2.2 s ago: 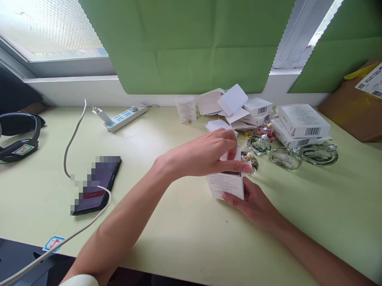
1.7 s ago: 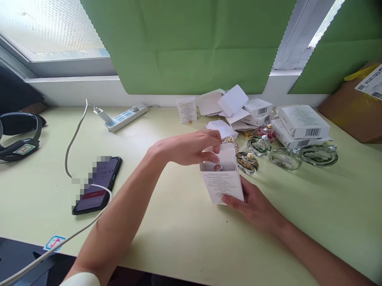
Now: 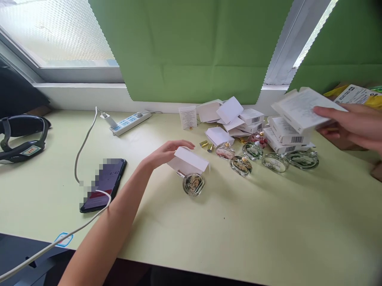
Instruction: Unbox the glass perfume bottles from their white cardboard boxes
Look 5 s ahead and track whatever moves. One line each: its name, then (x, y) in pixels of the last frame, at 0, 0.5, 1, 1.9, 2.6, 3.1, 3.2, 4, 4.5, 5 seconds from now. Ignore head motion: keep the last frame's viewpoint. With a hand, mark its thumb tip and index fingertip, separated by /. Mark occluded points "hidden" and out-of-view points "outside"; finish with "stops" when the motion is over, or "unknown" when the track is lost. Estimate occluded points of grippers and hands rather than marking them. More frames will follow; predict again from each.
white cardboard insert: (189, 161) (187, 153) (177, 141) (213, 121) stops
round glass perfume bottle: (193, 184) (193, 184) (200, 192) (223, 182) (219, 182) (220, 181) (220, 181) (220, 181) (218, 182) (217, 180)
silver bottle cap: (181, 173) (181, 173) (186, 180) (216, 165) (191, 144) (190, 132) stops
left hand: (185, 155)/(193, 149) (187, 139)/(186, 142) (173, 132)/(171, 132) (215, 169)/(220, 173) (191, 144)/(192, 138) (213, 165)/(219, 160) (205, 166)/(209, 157) (213, 164)/(218, 159) (208, 150)/(208, 153) (186, 117)/(182, 107)

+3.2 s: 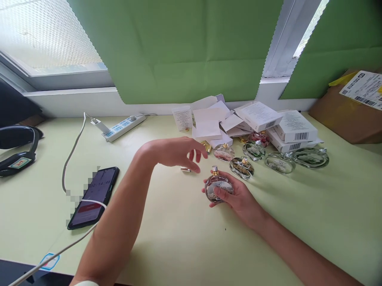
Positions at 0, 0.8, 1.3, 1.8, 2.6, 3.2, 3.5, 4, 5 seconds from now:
white perfume box with flower picture: (183, 118) (183, 118) (183, 118) (183, 118) (163, 104) (234, 172) (227, 183) (224, 185) (224, 181)
round glass perfume bottle: (218, 188) (219, 189) (217, 189) (216, 187) (191, 150) hidden hidden hidden hidden
left hand: (200, 172)/(206, 162) (209, 169)/(215, 163) (203, 155)/(204, 157) (180, 118)/(175, 108) (160, 101)/(156, 94) (233, 162)/(235, 149) (221, 164)/(220, 171) (214, 165)/(229, 161) (227, 167)/(220, 167)
right hand: (215, 188)/(211, 174) (215, 189)/(211, 173) (211, 193)/(210, 174) (208, 193)/(208, 176) (187, 153)/(188, 142) (232, 202)/(220, 175) (228, 199)/(217, 184) (225, 206)/(217, 188) (224, 202)/(217, 182)

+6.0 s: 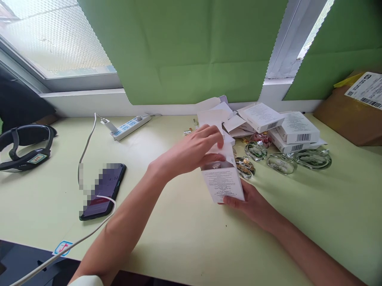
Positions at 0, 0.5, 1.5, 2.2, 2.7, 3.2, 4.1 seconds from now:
white perfume box with flower picture: (223, 179) (217, 187) (218, 199) (223, 196) stops
white cardboard insert: hidden hidden (198, 190) (200, 199) stops
left hand: (225, 157)/(221, 153) (211, 161)/(204, 164) (201, 202)/(202, 183) (200, 194)/(206, 190) (200, 194)/(207, 179) (204, 196)/(207, 185) (203, 190)/(205, 184)
right hand: (225, 199)/(219, 180) (223, 206)/(216, 194) (225, 216)/(219, 182) (232, 215)/(220, 180) stops

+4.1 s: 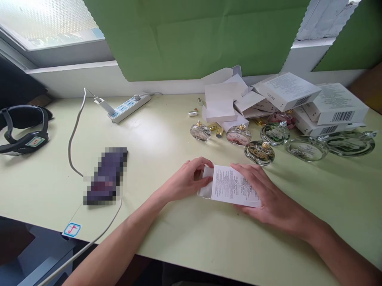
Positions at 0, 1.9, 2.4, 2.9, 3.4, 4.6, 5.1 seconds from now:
white perfume box with flower picture: (235, 186) (341, 88) stops
white cardboard insert: (206, 184) (219, 167) (210, 168) (214, 90) (208, 97) stops
round glass perfume bottle: hidden (228, 189) (228, 197) (242, 177) (250, 180) (247, 175) (248, 176)
silver bottle cap: (193, 114) (193, 114) (193, 114) hidden hidden (172, 141) hidden
silver bottle cap: hidden (207, 184) (205, 190) (233, 157) (245, 161) (241, 155) (241, 156)
left hand: (211, 177)/(213, 170) (211, 148)/(207, 151) (201, 152)/(194, 161) (209, 82)/(203, 78) (242, 163)/(249, 167) (180, 140)/(176, 137) (195, 132)/(195, 123)
right hand: (241, 203)/(230, 167) (356, 104)/(345, 97) (228, 217)/(216, 172) (241, 180)/(227, 162) (243, 184)/(232, 173) (238, 176)/(231, 165) (239, 177)/(231, 166)

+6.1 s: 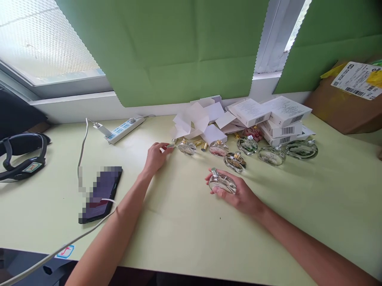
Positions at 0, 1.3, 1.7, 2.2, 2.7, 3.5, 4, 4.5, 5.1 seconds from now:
round glass perfume bottle: (222, 184) (221, 186) (221, 182) (220, 189) (218, 185) (200, 161) stops
left hand: (171, 148)/(169, 146) (214, 172)/(204, 184) (217, 174)/(212, 175) (211, 183)/(207, 181) (206, 158)/(195, 170) (173, 150)/(172, 148) (171, 148)/(169, 143) (168, 147)/(169, 143) (169, 150)/(172, 146)
right hand: (215, 188)/(208, 174) (211, 190)/(206, 173) (213, 188)/(208, 177) (210, 195)/(206, 188) (211, 189)/(207, 172) (198, 166)/(198, 155) (321, 156)/(310, 155) (333, 151)/(329, 142) (331, 150)/(326, 142)

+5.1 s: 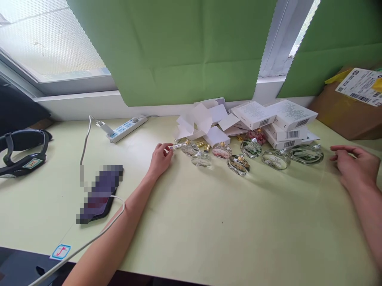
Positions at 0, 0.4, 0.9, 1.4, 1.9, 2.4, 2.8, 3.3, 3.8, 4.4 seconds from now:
white perfume box with flower picture: (291, 113) (291, 113) (291, 113) (291, 113) (291, 113) (287, 110) (321, 86) (240, 123) (225, 179) (221, 196)
left hand: (172, 151)/(174, 146) (172, 151)/(175, 147) (172, 151)/(175, 148) (172, 151)/(175, 148) (166, 142)/(167, 136) (201, 108)/(204, 98) (206, 116)/(209, 105) (217, 118)/(219, 108) (221, 164)/(223, 162) (219, 174)/(219, 169)
right hand: (337, 157)/(331, 148) (337, 156)/(330, 148) (335, 155)/(330, 148) (335, 155)/(330, 148) (361, 133)/(368, 120) (276, 121)/(298, 101) (323, 94)/(334, 81) (268, 120)/(249, 122) (253, 174)/(225, 141) (278, 117)/(276, 112)

